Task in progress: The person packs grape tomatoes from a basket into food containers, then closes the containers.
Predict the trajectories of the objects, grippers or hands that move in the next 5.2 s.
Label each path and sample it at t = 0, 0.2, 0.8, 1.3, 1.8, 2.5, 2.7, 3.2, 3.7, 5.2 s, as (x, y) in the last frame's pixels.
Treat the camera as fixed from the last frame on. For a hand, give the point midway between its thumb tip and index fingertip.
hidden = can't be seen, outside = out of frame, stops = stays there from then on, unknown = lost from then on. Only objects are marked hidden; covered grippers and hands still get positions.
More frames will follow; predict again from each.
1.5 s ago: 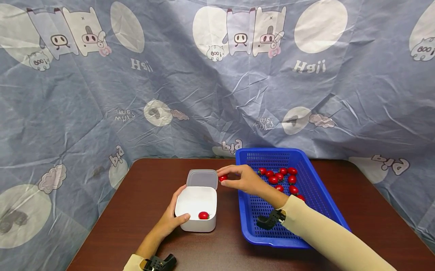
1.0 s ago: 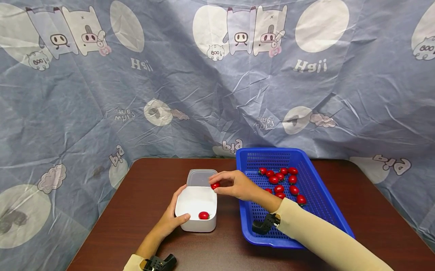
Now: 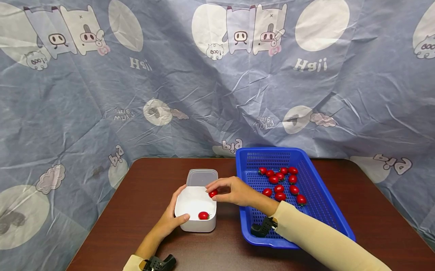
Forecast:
red grape tomato: (213, 193) (213, 194) (213, 195) (210, 206) stops
right hand: (214, 196) (214, 197) (215, 198) (214, 198) (214, 198) (217, 190) (221, 187) (235, 180) (246, 179) (268, 185)

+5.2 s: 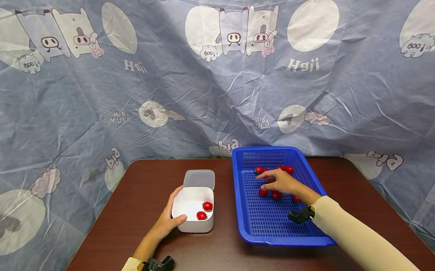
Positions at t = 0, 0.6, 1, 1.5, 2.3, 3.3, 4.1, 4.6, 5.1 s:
red grape tomato: (263, 193) (263, 193) (263, 193) (263, 193) (263, 193) (258, 183) (249, 175) (240, 174) (230, 176)
right hand: (264, 184) (265, 187) (265, 191) (266, 193) (266, 193) (260, 183) (252, 175) (244, 174) (233, 176)

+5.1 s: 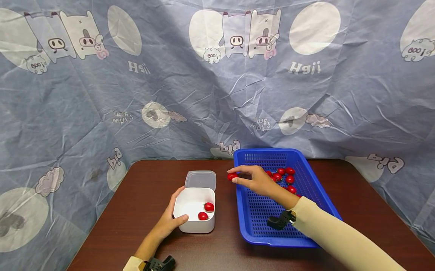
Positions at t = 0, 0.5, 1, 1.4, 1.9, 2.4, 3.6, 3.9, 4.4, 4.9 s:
red grape tomato: (232, 177) (224, 180) (216, 184) (210, 187) (208, 191) (207, 195) (208, 205) stops
right hand: (235, 177) (227, 180) (220, 184) (214, 188) (211, 192) (210, 196) (209, 200) (209, 200) (209, 199) (211, 193)

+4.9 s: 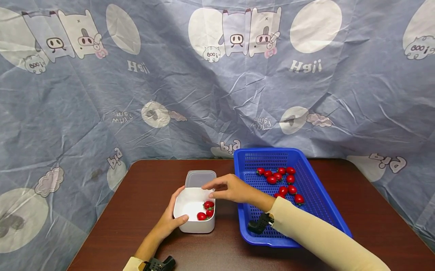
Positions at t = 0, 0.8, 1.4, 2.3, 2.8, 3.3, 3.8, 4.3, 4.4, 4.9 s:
right hand: (211, 193) (226, 182) (244, 171) (263, 166) (272, 168) (275, 171) (274, 176) (274, 181) stops

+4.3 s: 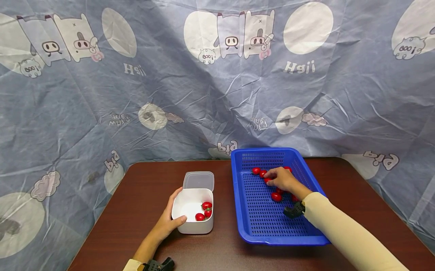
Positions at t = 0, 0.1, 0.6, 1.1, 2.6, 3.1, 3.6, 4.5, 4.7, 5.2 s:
red grape tomato: (268, 181) (268, 181) (268, 181) (268, 181) (262, 170) (255, 167) (248, 167) (230, 172) (226, 174) (217, 180)
right hand: (271, 181) (271, 181) (272, 182) (272, 182) (266, 169) (258, 167) (251, 167) (233, 172) (229, 174) (220, 181)

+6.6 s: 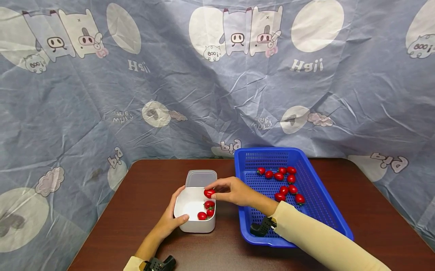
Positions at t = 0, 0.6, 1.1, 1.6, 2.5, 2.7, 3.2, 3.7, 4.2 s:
red grape tomato: (210, 193) (209, 196) (191, 213) stops
right hand: (213, 194) (213, 197) (213, 196) (213, 197) (218, 189) (223, 184) (235, 175) (250, 167) (264, 163)

